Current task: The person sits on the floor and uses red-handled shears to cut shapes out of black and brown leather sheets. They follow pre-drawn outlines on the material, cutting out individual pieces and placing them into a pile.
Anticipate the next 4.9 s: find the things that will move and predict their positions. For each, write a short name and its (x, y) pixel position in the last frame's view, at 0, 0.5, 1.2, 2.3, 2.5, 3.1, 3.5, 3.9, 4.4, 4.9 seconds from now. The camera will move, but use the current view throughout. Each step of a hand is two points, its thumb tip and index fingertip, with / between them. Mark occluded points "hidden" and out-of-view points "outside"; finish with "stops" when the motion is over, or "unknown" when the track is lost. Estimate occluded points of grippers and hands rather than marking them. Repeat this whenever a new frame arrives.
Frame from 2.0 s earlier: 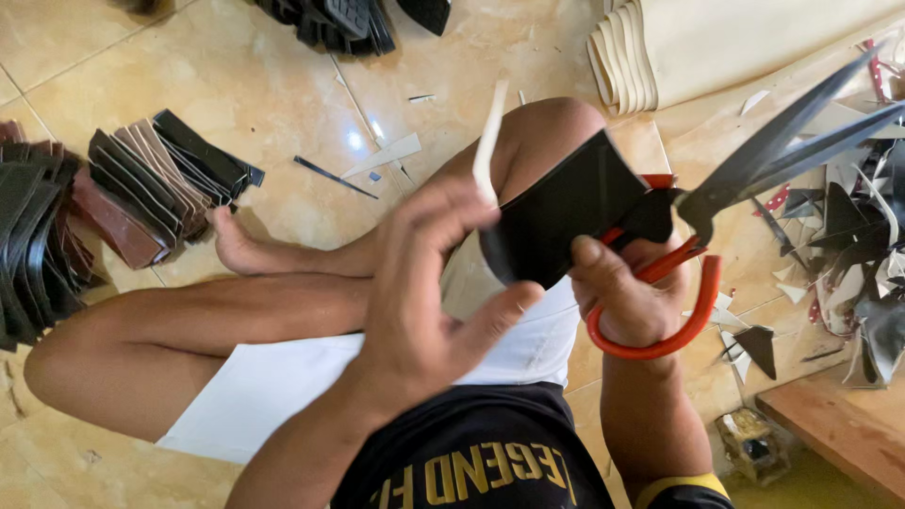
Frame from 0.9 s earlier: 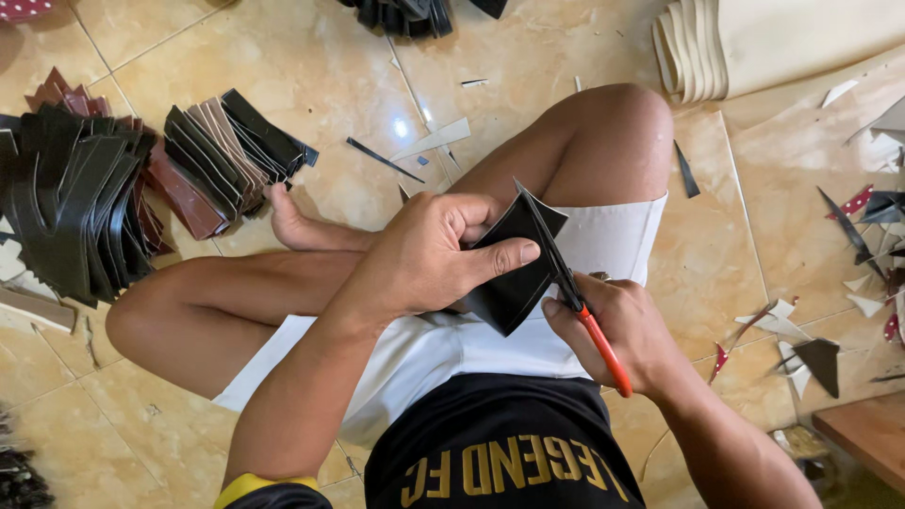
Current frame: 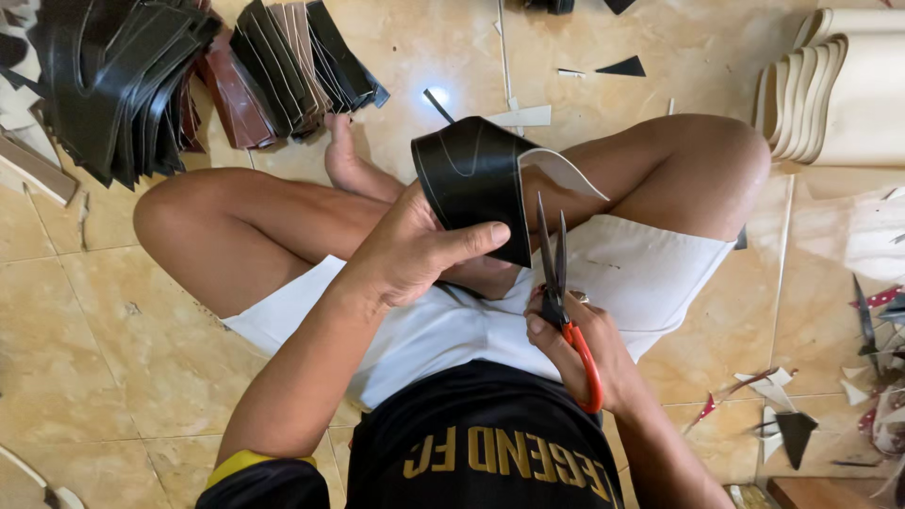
red-handled shears: (556, 304) (568, 310) (570, 306) (563, 291) (564, 287) (575, 289) (586, 275) (594, 305) (624, 285) (537, 271)
black leather piece: (478, 177) (506, 208) (532, 213) (528, 192) (532, 196) (546, 204) (535, 196) (506, 263) (488, 260) (443, 205)
left hand: (502, 230)/(511, 191) (473, 228)/(504, 196) (537, 256)/(548, 187) (531, 225)/(529, 156) (541, 227)/(537, 158) (552, 245)/(551, 161) (538, 261)/(549, 195) (489, 298)/(528, 267) (484, 283)/(518, 240) (431, 220)/(441, 134)
right hand: (535, 320)/(537, 312) (541, 330)/(550, 331) (545, 336)/(540, 275) (542, 310)/(544, 312) (540, 300)/(542, 284) (552, 300)/(555, 323) (561, 291)/(553, 308) (579, 332)/(588, 316) (591, 303)/(603, 309) (483, 348)/(489, 274)

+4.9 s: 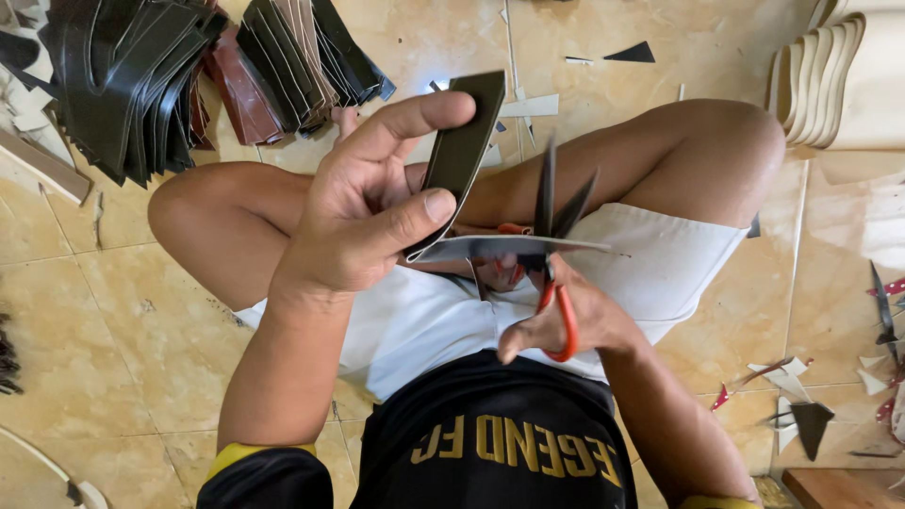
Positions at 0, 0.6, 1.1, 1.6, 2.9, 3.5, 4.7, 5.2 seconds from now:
red-handled shears: (543, 260) (664, 164) (777, 114) (683, 215) (552, 288) (558, 274) (563, 286) (558, 322)
black leather piece: (452, 191) (518, 204) (589, 223) (528, 153) (515, 127) (527, 155) (523, 228) (514, 256)
left hand: (440, 206)/(450, 116) (454, 173)/(432, 79) (496, 285)/(513, 178) (508, 214)/(513, 126) (514, 219)/(498, 130) (525, 225)/(515, 124) (460, 249)/(460, 211) (507, 286)/(540, 174)
right hand: (488, 338)/(494, 264) (589, 210)/(619, 193) (642, 173)/(702, 156) (604, 221)/(614, 222) (522, 302)/(531, 285) (520, 312)/(536, 296) (579, 330)/(549, 347) (571, 371)/(560, 380)

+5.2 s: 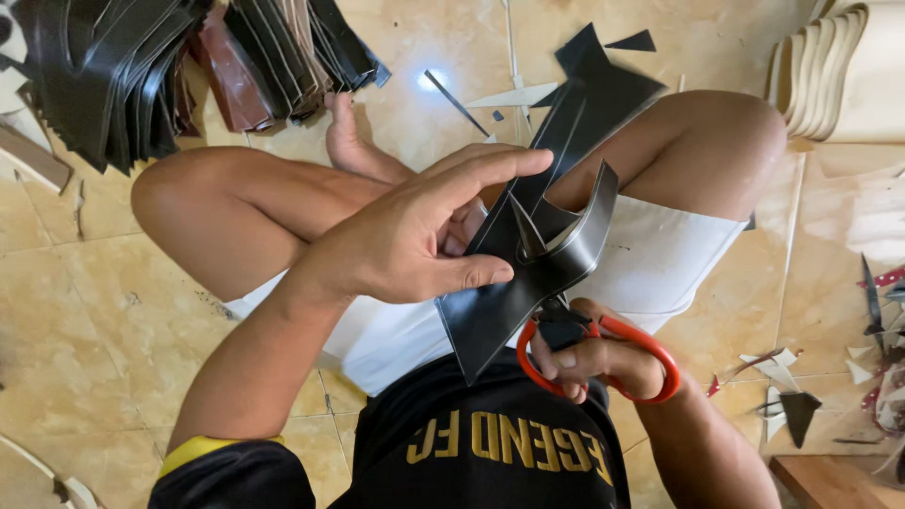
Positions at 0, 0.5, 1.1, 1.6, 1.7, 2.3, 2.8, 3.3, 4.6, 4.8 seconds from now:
red-handled shears: (557, 314) (579, 327) (573, 330) (572, 314) (568, 308) (560, 262) (575, 248) (608, 292) (647, 243) (640, 242)
black leather piece: (516, 247) (538, 260) (532, 259) (541, 271) (531, 279) (551, 304) (526, 298) (488, 270) (502, 165) (496, 164)
left hand: (508, 278)/(545, 161) (520, 290)/(512, 160) (519, 236)/(508, 155) (527, 243)/(515, 170) (522, 225)/(511, 158) (541, 225)/(533, 147) (517, 243)/(535, 169) (483, 267)/(530, 233) (504, 209)/(465, 107) (507, 206)/(468, 111)
right hand: (571, 364)/(559, 372) (579, 386)/(537, 371) (529, 336)/(514, 314) (529, 275)/(516, 265) (532, 277)/(519, 268) (526, 245)/(522, 225) (546, 275)/(551, 275) (590, 320)/(602, 316) (564, 268)/(567, 250) (554, 264)/(561, 245)

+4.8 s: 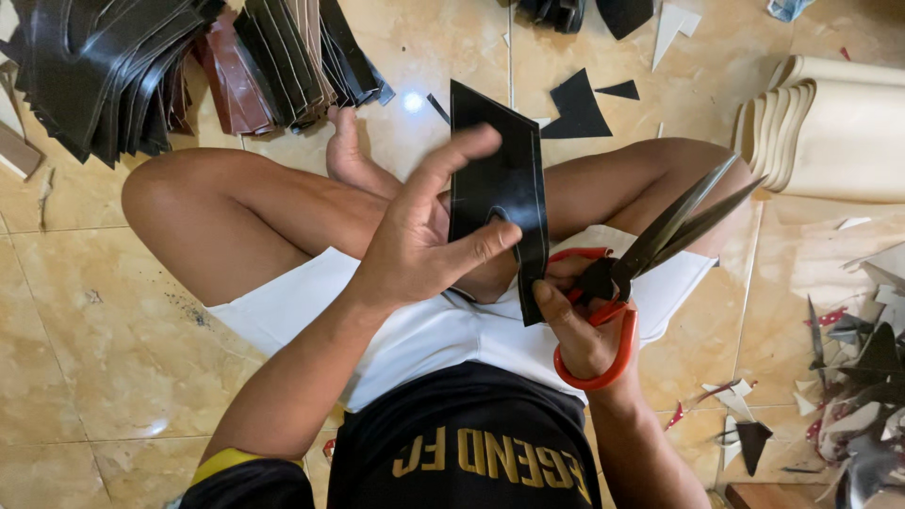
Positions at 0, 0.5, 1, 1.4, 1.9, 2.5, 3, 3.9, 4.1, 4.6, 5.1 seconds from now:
red-handled shears: (622, 271) (561, 297) (554, 300) (555, 296) (575, 273) (539, 287) (541, 293) (550, 300) (555, 292) (595, 252) (721, 308)
black leather piece: (498, 191) (495, 163) (508, 173) (508, 179) (535, 212) (496, 130) (496, 140) (414, 106) (193, 15) (60, 48) (60, 48)
long white leather scrap: (505, 126) (505, 126) (505, 126) (505, 126) (505, 126) (505, 126) (505, 126) (505, 126) (505, 126) (505, 126) (509, 167)
left hand: (511, 231)/(482, 140) (512, 219)/(502, 141) (521, 229)/(524, 152) (529, 239)/(526, 157) (545, 261)/(555, 191) (503, 194)/(497, 112) (501, 203)/(499, 123) (401, 141)/(379, 74) (83, 35)/(40, 17) (409, 178)/(380, 116) (481, 185)/(502, 153)
right hand: (543, 288)/(549, 270) (532, 313)/(522, 318) (526, 316)/(532, 313) (529, 316)/(528, 325) (542, 289)/(543, 310) (517, 305)/(519, 304) (519, 296)/(527, 333) (531, 307)/(549, 313) (534, 302)/(542, 305) (570, 256)/(576, 267) (694, 298)/(670, 311)

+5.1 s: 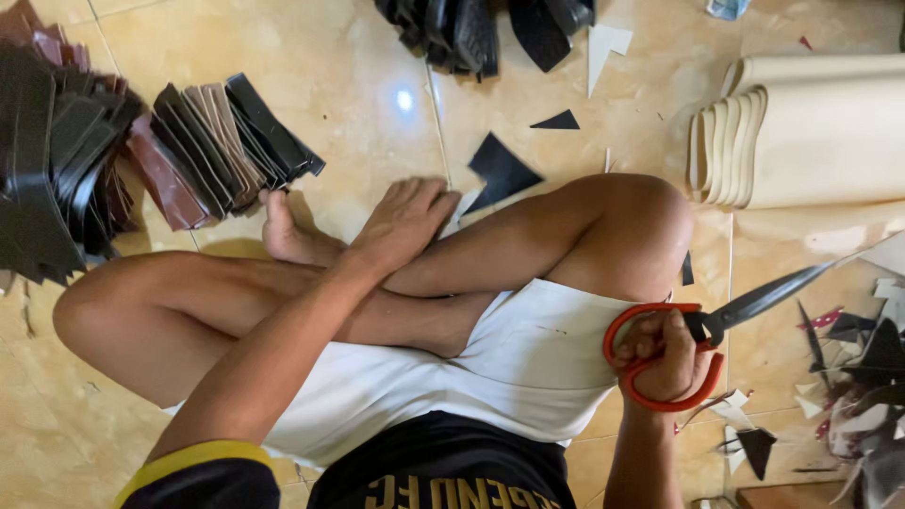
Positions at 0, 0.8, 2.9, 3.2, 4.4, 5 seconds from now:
red-handled shears: (710, 325) (698, 301) (712, 284) (714, 286) (592, 453) (577, 454)
brown leather sheet: hidden outside outside outside (541, 295) (521, 294)
long white leather scrap: (461, 206) (598, 136) hidden hidden hidden hidden
notched white leather offcut: (605, 51) (627, 17) hidden hidden hidden hidden
left hand: (445, 222)/(458, 188) (559, 110)/(573, 103) unknown
right hand: (680, 316)/(655, 332) (670, 305)/(644, 312) (689, 275)/(666, 280) (688, 278)/(667, 284) (575, 467)/(571, 462) (563, 466)/(570, 491)

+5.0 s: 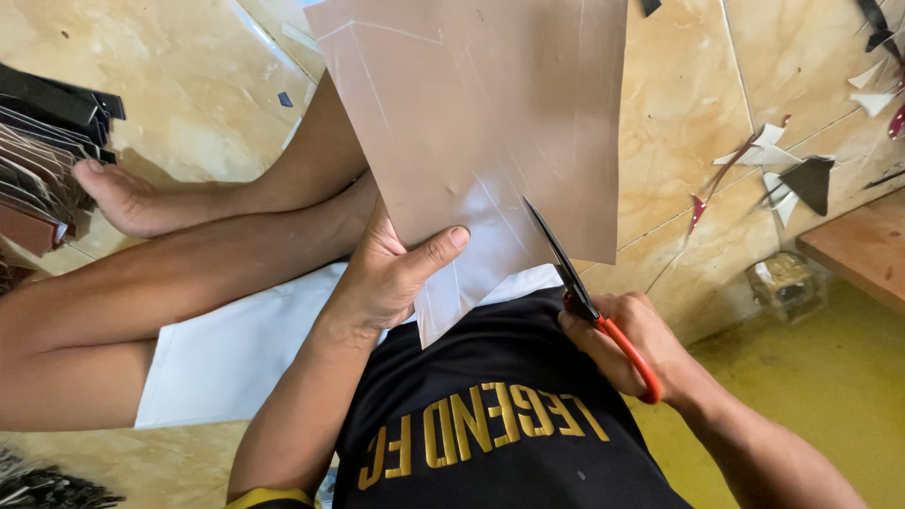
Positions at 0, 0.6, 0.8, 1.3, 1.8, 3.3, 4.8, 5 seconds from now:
red-handled shears: (583, 301) (565, 290) (563, 287) (548, 276) (532, 246) (554, 236) hidden (503, 155)
brown leather sheet: (481, 148) (477, 159) (487, 178) (473, 196) (473, 227) (463, 276) (286, 109) (187, 155)
left hand: (461, 235)/(451, 171) (441, 223)/(418, 154) (458, 239)/(435, 157) (457, 256)/(427, 167) (453, 242)/(439, 167) (453, 286)/(468, 232) (252, 134)/(236, 73) (184, 194)/(128, 88)
right hand: (567, 319)/(587, 339) (546, 311)/(576, 345) (564, 321)/(565, 331) (548, 342)/(549, 313) (524, 292)/(509, 264) (555, 271)/(565, 260) (383, 160)/(402, 169) (406, 190)/(423, 195)

